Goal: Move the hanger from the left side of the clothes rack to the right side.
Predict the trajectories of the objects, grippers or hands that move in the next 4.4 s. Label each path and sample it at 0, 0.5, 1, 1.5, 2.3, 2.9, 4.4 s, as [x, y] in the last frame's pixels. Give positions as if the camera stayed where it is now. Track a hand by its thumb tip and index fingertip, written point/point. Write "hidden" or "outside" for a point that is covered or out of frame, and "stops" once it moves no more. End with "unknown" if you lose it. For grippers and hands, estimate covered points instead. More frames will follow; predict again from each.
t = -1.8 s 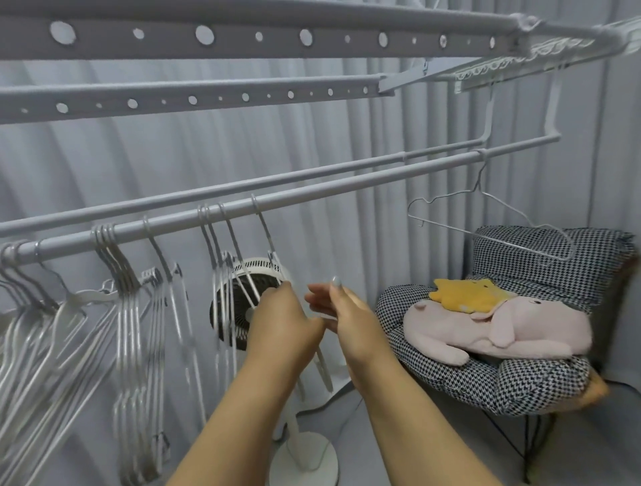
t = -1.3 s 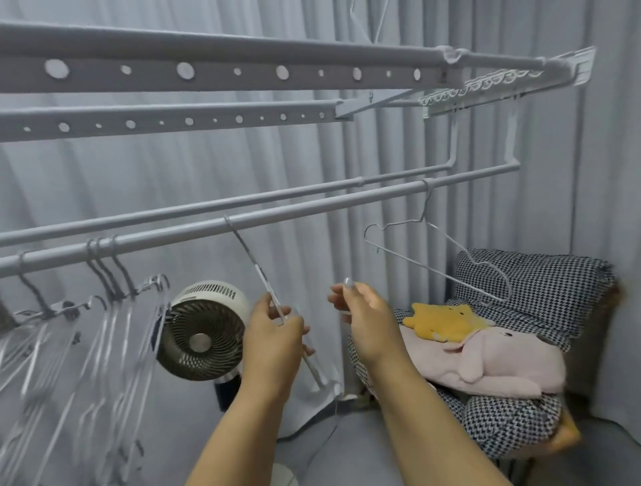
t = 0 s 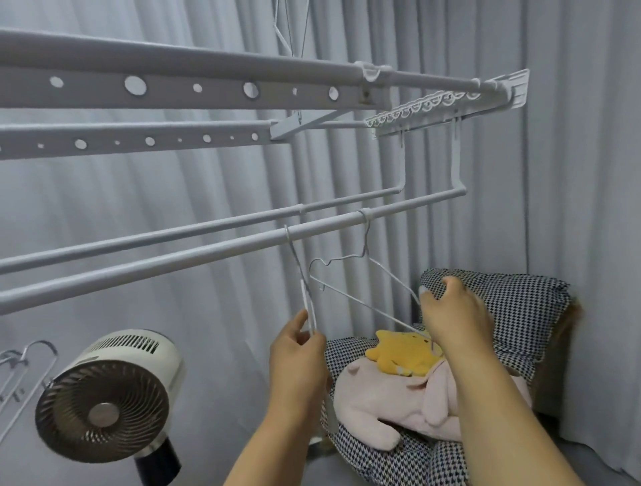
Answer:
white wire hanger: [373, 291] [364, 308] [376, 301] [385, 300] [387, 301] [384, 306] hidden
white wire hanger: [311, 326] [351, 315] [359, 313] [369, 308] [374, 309] [374, 313] hidden
left hand: [316, 335]/[302, 303] [365, 316]/[351, 285] [374, 313]/[362, 285] [383, 310]/[369, 282] [392, 306]/[377, 277] [396, 305]/[379, 283] outside
right hand: [427, 287]/[448, 280] [378, 314]/[381, 298] [389, 308]/[378, 286] [400, 304]/[387, 281] [402, 304]/[391, 283] [407, 299]/[399, 288] outside

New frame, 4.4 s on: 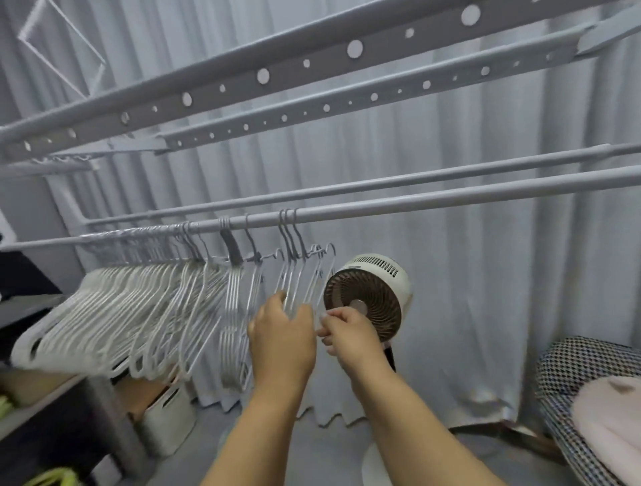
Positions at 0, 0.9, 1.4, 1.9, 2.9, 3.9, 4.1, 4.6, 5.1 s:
white wire hanger: [311, 291] [324, 311] [399, 319] [521, 311] outside outside outside outside outside
white wire hanger: [297, 296] [305, 310] [367, 315] [473, 318] outside outside outside outside outside
left hand: [303, 303]/[284, 285] [297, 310]/[290, 288] [366, 307]/[373, 279] [474, 312]/[475, 276] outside outside outside outside [394, 271]/[386, 258]
right hand: [319, 314]/[316, 320] [311, 320]/[305, 321] [396, 325]/[390, 290] [525, 323]/[519, 288] outside outside outside outside [432, 281]/[424, 290]

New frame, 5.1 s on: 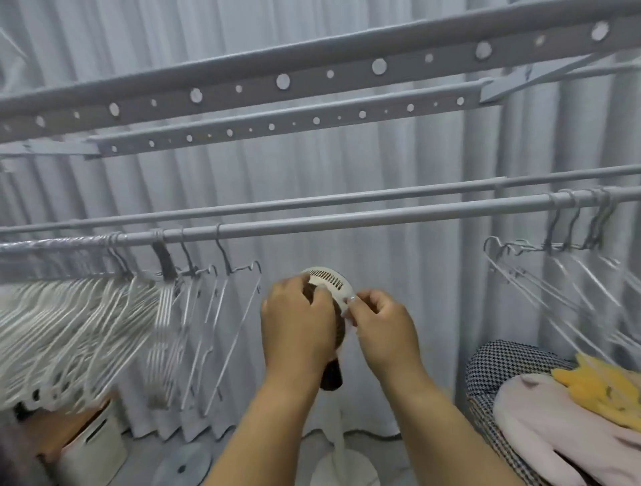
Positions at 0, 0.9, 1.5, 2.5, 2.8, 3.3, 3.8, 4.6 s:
white wire hanger: [232, 326] [227, 328] [296, 321] [465, 328] [494, 325] [542, 321] [559, 322] [552, 317]
white wire hanger: [197, 331] [195, 328] [266, 323] [433, 326] [461, 327] [508, 319] [535, 322] [532, 322]
left hand: [315, 285]/[311, 273] [183, 324]/[181, 305] [262, 310]/[276, 294] [437, 301]/[457, 309] [465, 298]/[482, 305] [516, 295]/[532, 305] [551, 296]/[572, 304] [548, 298]/[547, 282]
right hand: [350, 293]/[342, 302] [203, 338]/[199, 339] [293, 332]/[291, 301] [475, 324]/[465, 294] [507, 326]/[497, 292] [563, 322]/[548, 289] [582, 320]/[566, 289] [586, 320]/[572, 291]

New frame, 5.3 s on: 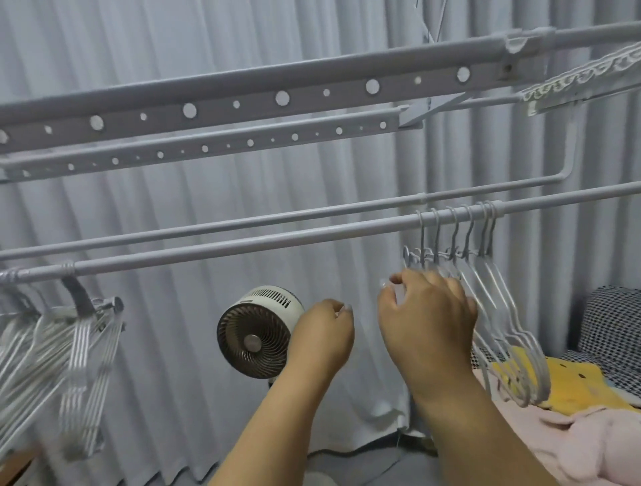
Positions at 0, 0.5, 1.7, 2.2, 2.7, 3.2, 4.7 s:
white wire hanger: hidden [62, 380] [93, 371] [166, 356] [260, 346] [351, 335] [408, 323]
white wire hanger: hidden [54, 383] [64, 373] [134, 359] [234, 350] [324, 342] [386, 330]
left hand: [351, 301]/[353, 320] [199, 325]/[210, 332] [84, 353]/[106, 343] [151, 339]/[156, 320] [249, 335]/[261, 341] [328, 331]/[351, 324] [383, 305]/[382, 284]
right hand: [388, 279]/[392, 271] [206, 327]/[208, 335] [115, 385]/[105, 387] [176, 365]/[174, 350] [275, 359]/[269, 324] [359, 344]/[360, 309] [411, 331]/[409, 300]

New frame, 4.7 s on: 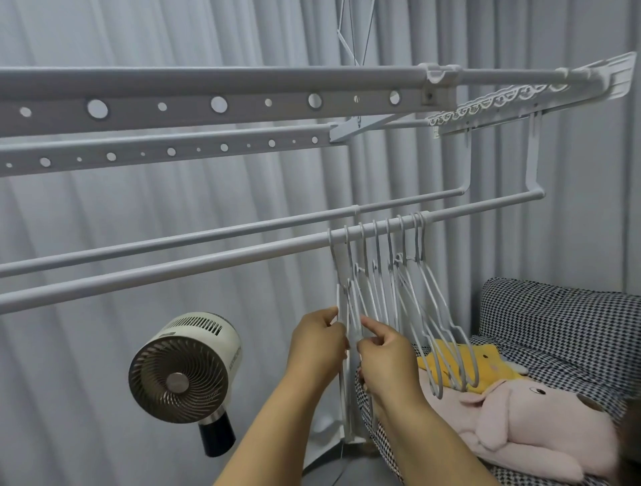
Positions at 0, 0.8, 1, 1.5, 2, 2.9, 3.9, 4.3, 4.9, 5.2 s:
white wire hanger: [343, 346] [354, 334] stops
white wire hanger: outside outside outside outside outside [162, 391] [317, 353] [334, 345] [348, 343] [350, 345]
white wire hanger: outside outside outside outside outside [120, 410] [295, 359] [315, 355] [328, 349] [329, 351]
left hand: [336, 320]/[332, 298] [307, 328]/[318, 326] [224, 341]/[233, 331] outside outside [106, 418]/[134, 371] [292, 346]/[306, 327] [319, 336]/[317, 314] [332, 333]/[329, 310] [329, 331]/[321, 303]
right hand: [366, 343]/[360, 312] [331, 331]/[336, 316] [251, 354]/[254, 342] outside outside [142, 425]/[123, 387] [323, 365]/[309, 340] [344, 357]/[333, 330] [359, 351]/[348, 319] [358, 353]/[350, 322]

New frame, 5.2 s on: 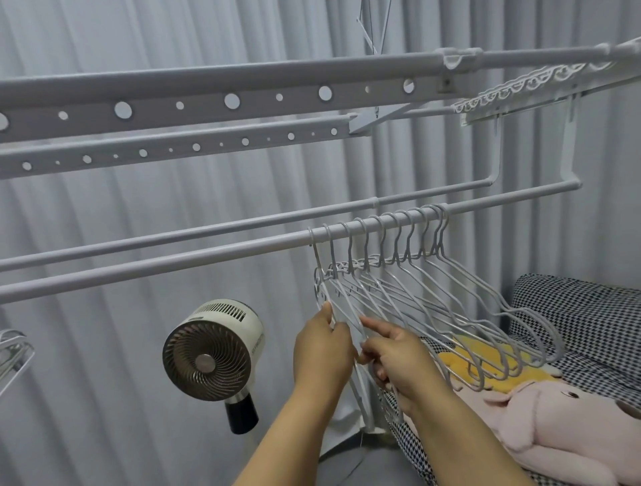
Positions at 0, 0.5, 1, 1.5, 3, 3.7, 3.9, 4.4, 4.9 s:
white wire hanger: hidden hidden hidden outside outside [111, 383] [158, 374] [257, 350] [299, 336]
white wire hanger: hidden hidden hidden outside outside [87, 398] [135, 390] [221, 369] [275, 353]
left hand: [337, 321]/[331, 294] [333, 319]/[322, 295] [276, 319]/[284, 332] outside outside [104, 400]/[129, 363] [152, 389]/[174, 357] [229, 373]/[252, 339] [276, 356]/[274, 318]
right hand: [365, 344]/[357, 313] [362, 331]/[362, 315] [307, 314]/[306, 300] [35, 420]/[34, 428] outside [132, 384]/[123, 373] [181, 377]/[164, 373] [273, 354]/[263, 342] [311, 341]/[309, 323]

